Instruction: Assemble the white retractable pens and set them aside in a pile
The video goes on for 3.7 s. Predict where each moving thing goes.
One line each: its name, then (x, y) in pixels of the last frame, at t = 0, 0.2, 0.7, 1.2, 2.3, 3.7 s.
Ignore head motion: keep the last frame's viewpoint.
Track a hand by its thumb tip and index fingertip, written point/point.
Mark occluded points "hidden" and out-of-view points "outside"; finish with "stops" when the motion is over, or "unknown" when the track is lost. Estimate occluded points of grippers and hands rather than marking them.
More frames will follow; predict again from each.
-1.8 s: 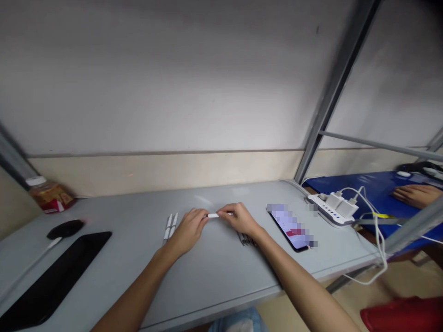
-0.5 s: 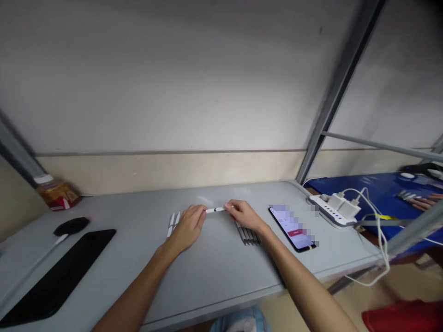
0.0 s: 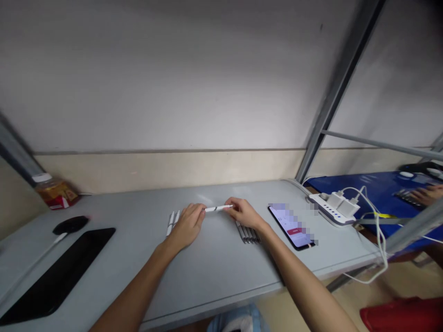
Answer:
white retractable pen: (215, 209) (213, 210) (214, 208) (213, 212) (246, 206) (236, 229)
white retractable pen: (175, 223) (175, 223) (175, 223) (175, 223) hidden (179, 235)
left hand: (206, 213)/(208, 216) (206, 213)/(208, 215) (206, 212)/(207, 217) (203, 214)/(201, 224) (192, 213)/(194, 211) (186, 214)/(178, 215)
right hand: (224, 209)/(226, 212) (224, 208)/(225, 207) (223, 209)/(222, 206) (223, 209)/(221, 211) (246, 187)/(245, 186) (226, 214)/(229, 206)

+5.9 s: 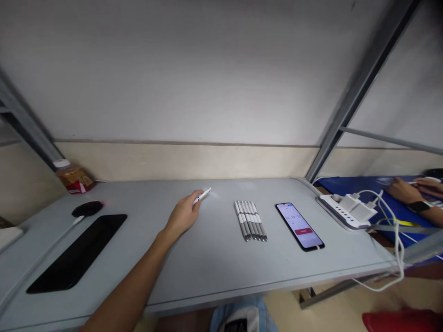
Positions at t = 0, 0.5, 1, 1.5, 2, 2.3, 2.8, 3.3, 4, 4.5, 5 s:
white retractable pen: (197, 199) (195, 196) (209, 202) (214, 206) (214, 211) (213, 208) (214, 208) (217, 207) (220, 203) (219, 200) (215, 207)
left hand: (199, 202)/(205, 194) (197, 200)/(201, 198) (209, 206)/(214, 201) (213, 209)/(216, 209) (206, 211)/(208, 218) (211, 208)/(211, 213) (210, 210)/(211, 210) (213, 211)/(216, 210) (211, 207)/(218, 204) (206, 205)/(214, 200) (210, 210)/(213, 212)

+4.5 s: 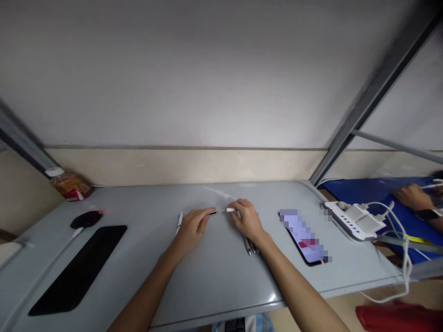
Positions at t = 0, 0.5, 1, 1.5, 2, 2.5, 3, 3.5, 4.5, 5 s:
white retractable pen: (221, 211) (216, 218) (216, 219) (218, 218) (216, 213) (215, 214) (215, 215) (214, 217) (240, 215) (241, 215)
left hand: (208, 217)/(215, 211) (211, 221)/(215, 222) (212, 223)/(215, 225) (212, 222)/(215, 223) (208, 218)/(210, 219) (207, 218)/(210, 219) (207, 219)/(210, 223) (201, 220)/(206, 225) (202, 215)/(201, 216) (191, 215)/(188, 211)
right hand: (231, 212)/(227, 210) (222, 221)/(216, 217) (220, 221)/(216, 220) (222, 222)/(220, 217) (225, 215)/(224, 216) (226, 214)/(227, 220) (227, 212)/(225, 219) (223, 215)/(225, 229) (240, 198)/(236, 192) (240, 197)/(236, 193)

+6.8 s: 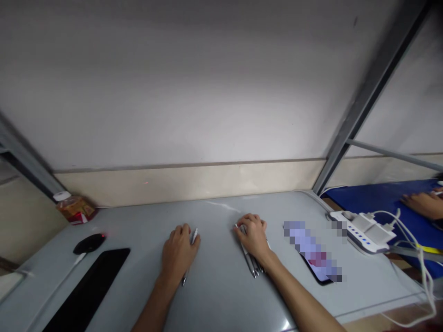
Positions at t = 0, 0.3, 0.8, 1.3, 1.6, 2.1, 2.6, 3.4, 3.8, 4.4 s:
white retractable pen: (190, 255) (190, 255) (195, 246) (218, 245) (222, 234) (223, 233) stops
left hand: (195, 234)/(190, 235) (194, 235)/(189, 238) (204, 232)/(200, 240) (223, 247)/(225, 242) (215, 239)/(218, 238) (213, 238)/(213, 242) (212, 236)/(213, 241) (212, 237)/(214, 238) (210, 236)/(212, 241) (213, 236)/(217, 234)
right hand: (236, 229)/(237, 228) (236, 234)/(236, 229) (234, 232)/(233, 225) (223, 241)/(221, 244) (233, 224)/(236, 238) (233, 225)/(239, 243) (232, 232)/(228, 226) (235, 228)/(232, 230) (234, 229)/(231, 233) (240, 231)/(232, 228)

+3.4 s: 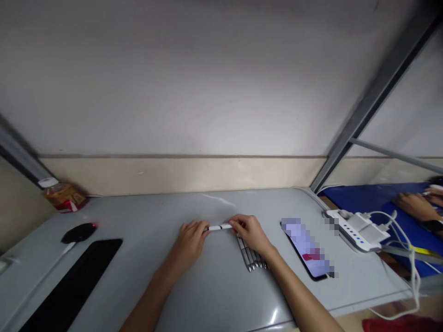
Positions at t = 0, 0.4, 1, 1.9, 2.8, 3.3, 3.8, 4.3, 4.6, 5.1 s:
right hand: (231, 223)/(228, 225) (231, 223)/(227, 228) (236, 225)/(228, 222) (238, 221)/(231, 216) (227, 230)/(227, 227) (229, 229)/(228, 228) (228, 231)/(227, 224) (225, 232)/(225, 233) (229, 227)/(230, 233) (231, 226)/(231, 232)

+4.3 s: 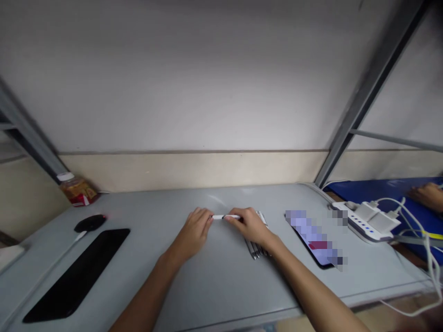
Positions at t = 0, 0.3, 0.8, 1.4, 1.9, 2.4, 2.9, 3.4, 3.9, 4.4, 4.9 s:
white retractable pen: (222, 217) (223, 218) (222, 217) (225, 213) (257, 215) (257, 216) (257, 217) (255, 217) (242, 233) (242, 239) (243, 242)
right hand: (228, 219)/(228, 222) (232, 215)/(233, 221) (233, 213)/(234, 221) (236, 205)/(238, 215) (252, 193)/(250, 192) (253, 192)/(250, 192) (254, 192)/(250, 192) (250, 194)/(243, 192) (230, 215)/(231, 215) (230, 224)/(234, 216) (233, 223)/(235, 217)

